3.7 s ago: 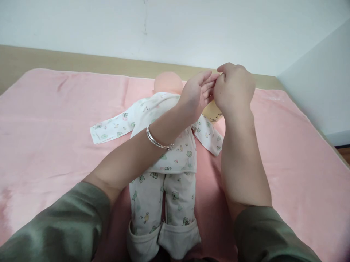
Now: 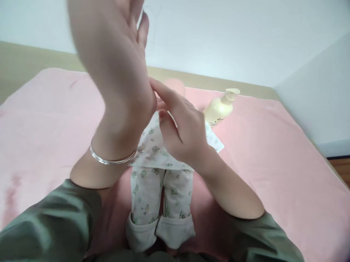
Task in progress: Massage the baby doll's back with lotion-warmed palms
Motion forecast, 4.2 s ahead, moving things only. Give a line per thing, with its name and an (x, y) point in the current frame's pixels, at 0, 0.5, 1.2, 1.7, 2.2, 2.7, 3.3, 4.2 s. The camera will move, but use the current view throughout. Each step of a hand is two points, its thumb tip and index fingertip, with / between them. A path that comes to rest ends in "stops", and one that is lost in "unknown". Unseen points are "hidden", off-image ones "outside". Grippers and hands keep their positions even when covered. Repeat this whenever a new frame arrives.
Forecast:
left hand: outside (161, 82)/(165, 70) (153, 110)/(162, 106) (154, 109)/(162, 105) (154, 107)/(161, 105) (153, 106)/(160, 106) (155, 107)/(163, 104) (164, 124)/(166, 107)
right hand: (165, 111)/(138, 89) (163, 113)/(161, 101) (161, 127)/(154, 113) (163, 127)/(167, 108) (166, 116)/(169, 98) (164, 119)/(164, 102) (170, 116)/(165, 101) (172, 116)/(180, 100)

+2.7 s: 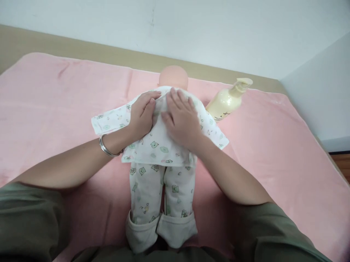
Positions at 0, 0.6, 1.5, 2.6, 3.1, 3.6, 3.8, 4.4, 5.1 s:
left hand: (153, 98)/(161, 97) (155, 99)/(164, 96) (165, 118)/(168, 99) (157, 102)/(163, 93) (164, 112)/(164, 96) (162, 102)/(162, 93) (168, 116)/(167, 98) (166, 119)/(169, 99) (160, 103)/(166, 91)
right hand: (165, 113)/(165, 94) (172, 109)/(166, 93) (174, 109)/(182, 92) (163, 120)/(166, 99) (176, 101)/(181, 88) (166, 116)/(163, 97) (175, 102)/(179, 87) (176, 101)/(177, 87) (166, 107)/(169, 90)

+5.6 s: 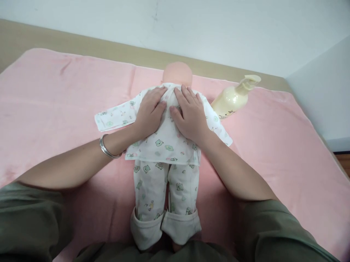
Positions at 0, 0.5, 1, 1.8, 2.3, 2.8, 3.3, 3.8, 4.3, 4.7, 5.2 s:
left hand: (163, 101)/(170, 89) (161, 102)/(169, 89) (163, 102)/(169, 91) (163, 102)/(168, 91) (163, 102)/(167, 91) (163, 102)/(168, 90) (167, 106)/(166, 93) (172, 109)/(172, 96) (171, 110)/(170, 95) (163, 97)/(164, 88) (164, 98)/(164, 91)

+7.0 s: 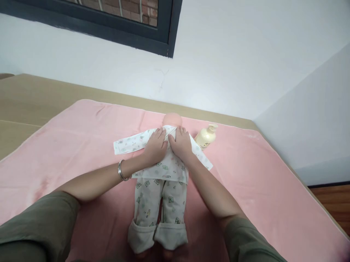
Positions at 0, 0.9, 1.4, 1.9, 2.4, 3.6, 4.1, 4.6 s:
left hand: (165, 140)/(165, 130) (168, 134)/(166, 130) (167, 138)/(164, 131) (164, 133)/(166, 129) (154, 149)/(156, 140) (146, 155)/(150, 151) (145, 162)/(147, 158) (144, 163)/(147, 159)
right hand: (171, 133)/(178, 126) (170, 139)/(174, 131) (166, 132)/(172, 126) (170, 140)/(171, 132) (164, 143)/(167, 131) (191, 157)/(185, 155) (192, 159)/(195, 170) unknown

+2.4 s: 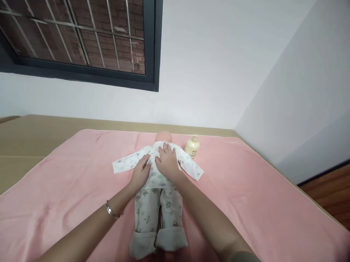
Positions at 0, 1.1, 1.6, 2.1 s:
left hand: (150, 163)/(151, 155) (143, 169)/(146, 166) (142, 175)/(144, 172) (142, 177)/(144, 173)
right hand: (157, 155)/(159, 145) (181, 164)/(177, 164) (184, 167)/(187, 176) unknown

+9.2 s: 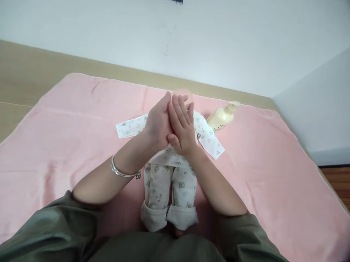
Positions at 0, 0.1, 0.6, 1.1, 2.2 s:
left hand: (177, 101)/(182, 92) (168, 94)/(178, 90) (167, 113)/(173, 110) (167, 115)/(173, 111) (174, 118)/(173, 110)
right hand: (158, 129)/(160, 103) (163, 124)/(165, 103) (175, 124)/(185, 113) (178, 122)/(189, 112) (185, 116)/(192, 109)

